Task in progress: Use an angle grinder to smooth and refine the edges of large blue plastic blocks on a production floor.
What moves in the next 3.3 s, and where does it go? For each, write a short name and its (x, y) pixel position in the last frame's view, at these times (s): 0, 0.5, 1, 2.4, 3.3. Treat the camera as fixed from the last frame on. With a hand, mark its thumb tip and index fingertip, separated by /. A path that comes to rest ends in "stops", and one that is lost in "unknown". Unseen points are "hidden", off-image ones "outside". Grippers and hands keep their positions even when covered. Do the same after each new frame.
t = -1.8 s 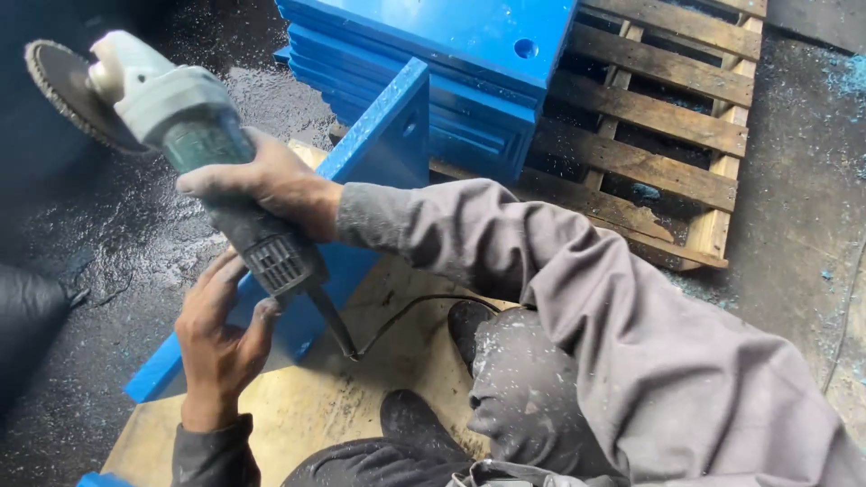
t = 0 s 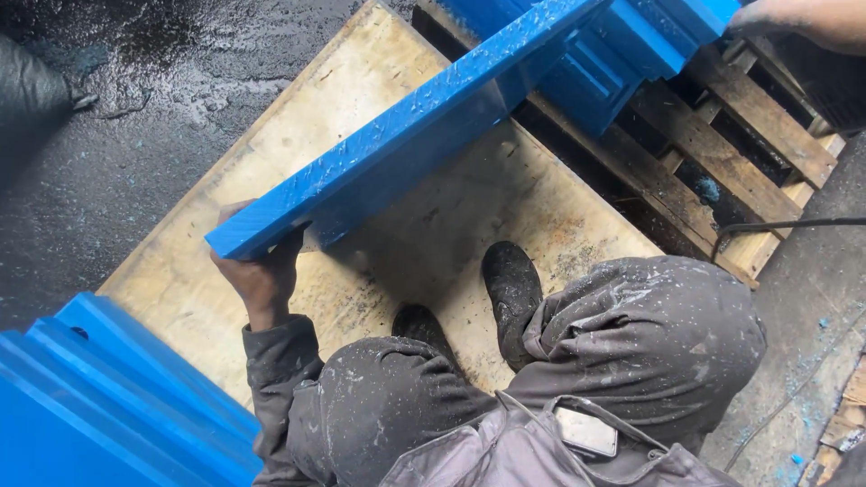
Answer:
corded angle grinder: (819, 61) hidden hidden (338, 156) (413, 104)
large blue plastic block with holes: (413, 135) (413, 139) (394, 147) (317, 221) (339, 170)
left hand: (304, 219)/(271, 208) (302, 225)/(277, 216) (296, 217)/(271, 213) (280, 213)/(245, 202) (284, 215)/(254, 204)

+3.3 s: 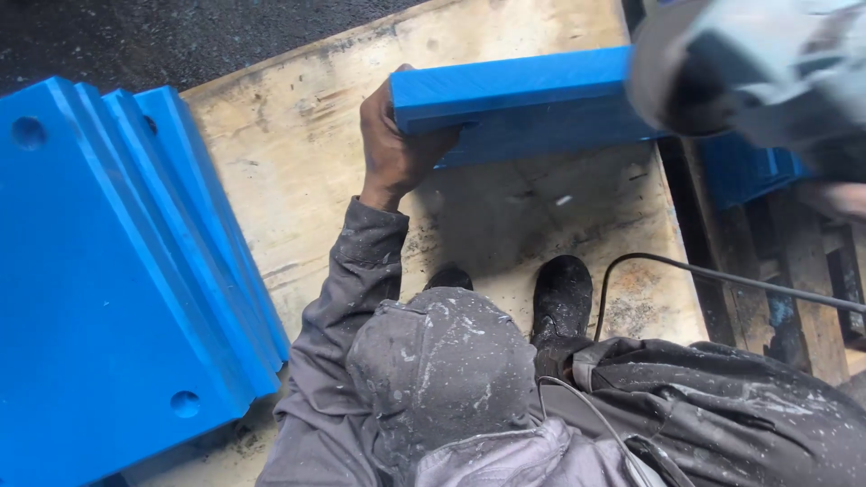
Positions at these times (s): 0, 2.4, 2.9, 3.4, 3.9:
corded angle grinder: (792, 88) hidden hidden hidden outside
large blue plastic block with holes: (548, 108) (583, 97) (563, 99) (582, 98) (569, 111)
left hand: (463, 123)/(442, 97) (421, 124)/(390, 91) (419, 118)/(391, 92) (429, 123)/(400, 88) (452, 124)/(403, 83)

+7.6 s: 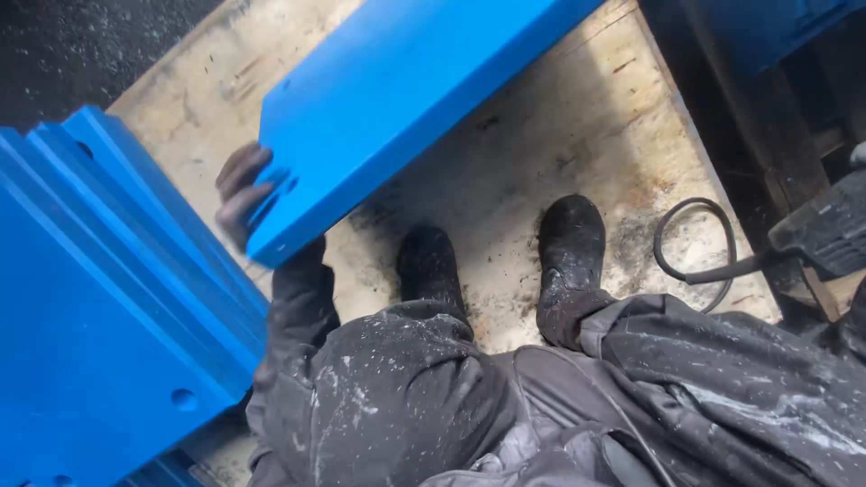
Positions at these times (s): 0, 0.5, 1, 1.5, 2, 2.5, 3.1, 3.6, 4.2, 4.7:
corded angle grinder: hidden hidden (681, 136) (423, 194) (424, 194) (644, 147) (481, 185) (721, 172) (818, 195) (827, 195)
large blue plastic block with holes: (419, 88) (492, 82) (474, 122) (474, 122) (474, 122) (474, 122) (474, 122) (474, 122) (499, 41) (506, 35)
left hand: (293, 194)/(262, 192) (367, 149)/(317, 121) (255, 124)/(246, 106) (222, 183)/(222, 171) (259, 168)/(272, 167) (267, 131)/(268, 124) (308, 115)/(308, 106) (361, 90)/(358, 85) (625, 110)/(657, 67) (644, 142)/(641, 102)

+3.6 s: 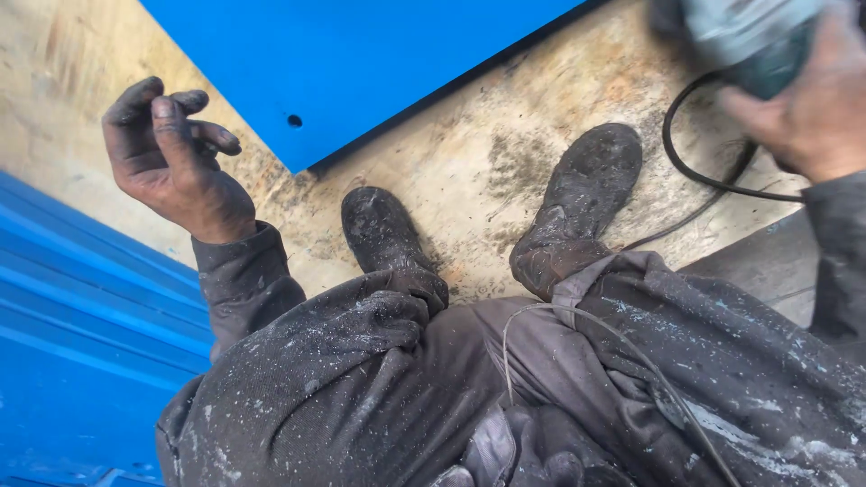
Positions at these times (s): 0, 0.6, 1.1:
corded angle grinder: (758, 41) outside outside
large blue plastic block with holes: (345, 47) outside outside
left hand: (156, 102)/(153, 90) outside (622, 41)/outside
right hand: (727, 97)/(783, 44) (835, 130)/outside (841, 161)/outside

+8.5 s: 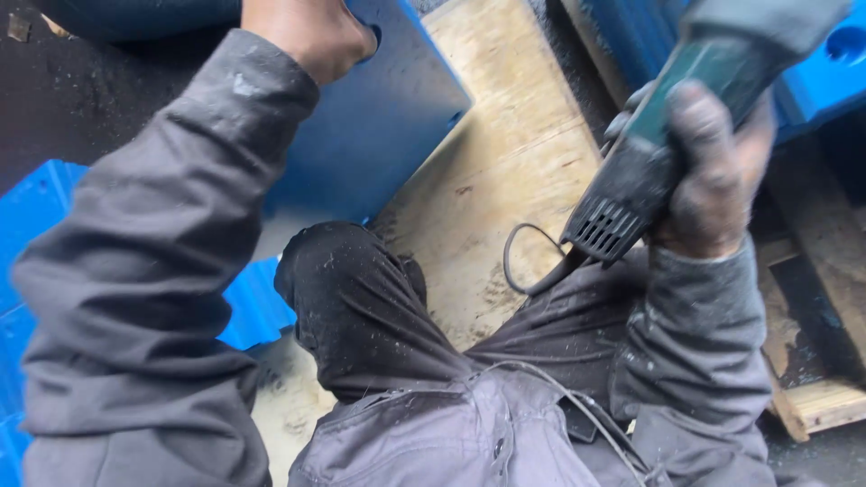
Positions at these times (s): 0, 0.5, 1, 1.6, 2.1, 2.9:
corded angle grinder: (697, 101) (630, 200) (703, 162) (665, 160) (698, 135) (392, 94)
large blue plastic block with holes: (355, 129) (376, 122) (330, 122) (365, 112) (366, 109) (323, 126)
left hand: (341, 20)/(334, 31) (247, 164)/(205, 144) (223, 176)/(209, 144) (248, 167)/(204, 142) (257, 166)/(195, 154) (261, 156)/(221, 141)
right hand: (680, 102)/(690, 63) (644, 172)/(634, 158) (645, 87)/(674, 115) (593, 96)/(625, 153) (621, 80)/(664, 123) (385, 140)/(398, 89)

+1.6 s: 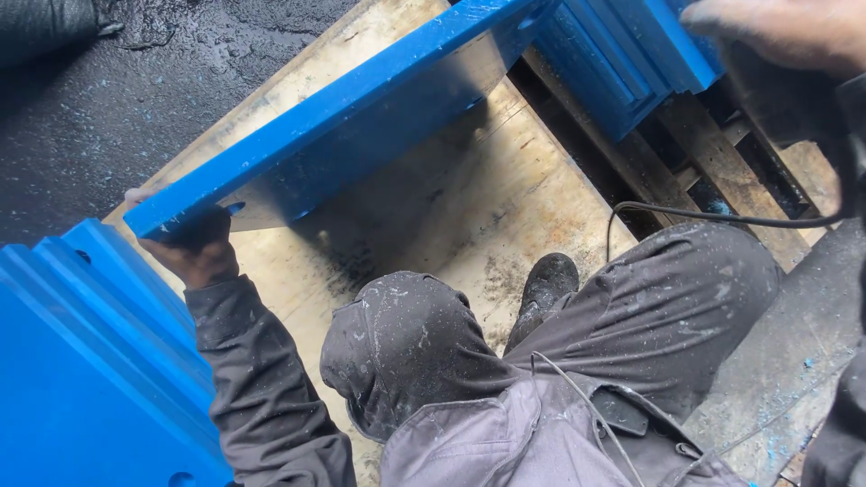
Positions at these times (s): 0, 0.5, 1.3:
corded angle grinder: (792, 81) (790, 59) (504, 68)
large blue plastic block with holes: (359, 122) (351, 121) (316, 147)
left hand: (219, 224)/(133, 206) (217, 222)/(127, 226) (230, 206)/(166, 198)
right hand: (701, 39)/(720, 91) (703, 24)/(731, 61) (503, 124)/(499, 63)

